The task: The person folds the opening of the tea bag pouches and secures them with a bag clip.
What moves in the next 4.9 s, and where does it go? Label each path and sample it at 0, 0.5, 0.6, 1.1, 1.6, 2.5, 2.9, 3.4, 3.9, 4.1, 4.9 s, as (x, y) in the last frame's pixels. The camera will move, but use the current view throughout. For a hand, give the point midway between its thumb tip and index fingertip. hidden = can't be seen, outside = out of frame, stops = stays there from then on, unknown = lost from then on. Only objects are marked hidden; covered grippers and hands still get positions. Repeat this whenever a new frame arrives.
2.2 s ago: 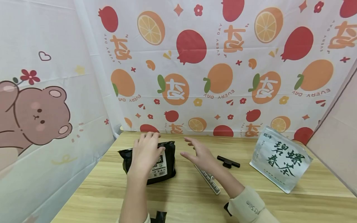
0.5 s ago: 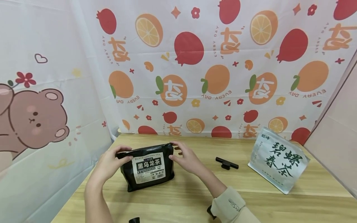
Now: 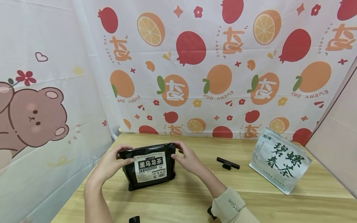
black oolong tea pouch: (149, 167) (150, 165) (150, 165) (152, 164) (156, 163) (159, 163) (159, 162) (161, 161) stops
left hand: (124, 153) (124, 152) (123, 152) (126, 151) (129, 149) (131, 148) (130, 147) (133, 146) (134, 146) (132, 147) (132, 148)
right hand: (162, 150) (162, 149) (162, 150) (165, 149) (168, 149) (171, 149) (171, 150) (173, 148) stops

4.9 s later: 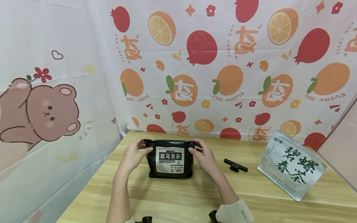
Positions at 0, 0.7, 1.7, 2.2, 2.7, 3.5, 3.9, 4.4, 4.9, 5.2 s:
left hand: (141, 145) (139, 143) (137, 155) (135, 155) (135, 155) (141, 140) (167, 144) (179, 146) (177, 144) (177, 144)
right hand: (180, 145) (180, 144) (182, 155) (184, 155) (184, 154) (184, 146) (180, 147) (179, 147) (180, 146) (182, 149)

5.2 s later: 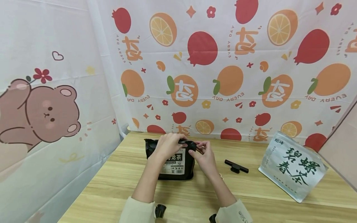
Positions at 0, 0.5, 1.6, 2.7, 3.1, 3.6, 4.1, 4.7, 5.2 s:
left hand: (179, 144) (177, 142) (178, 142) (178, 144) (178, 143) (177, 142) (176, 141) (175, 138) (174, 137)
right hand: (183, 149) (182, 158) (182, 144) (180, 145) stops

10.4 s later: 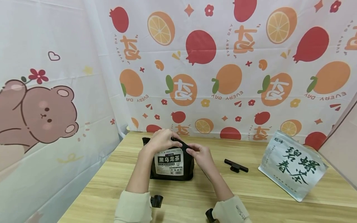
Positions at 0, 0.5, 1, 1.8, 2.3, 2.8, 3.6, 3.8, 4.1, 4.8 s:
right hand: (177, 149) (176, 149) (177, 152) (180, 151) (176, 147) (176, 148) (175, 147) (174, 144) (173, 142) (179, 142)

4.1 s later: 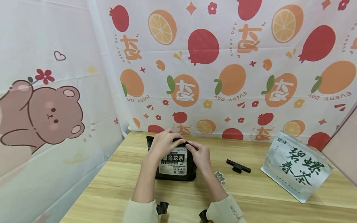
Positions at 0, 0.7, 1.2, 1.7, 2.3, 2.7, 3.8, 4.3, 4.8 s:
right hand: (176, 144) (182, 144) (182, 145) (182, 145) (180, 141) (182, 147) (183, 150) (181, 149) (178, 146)

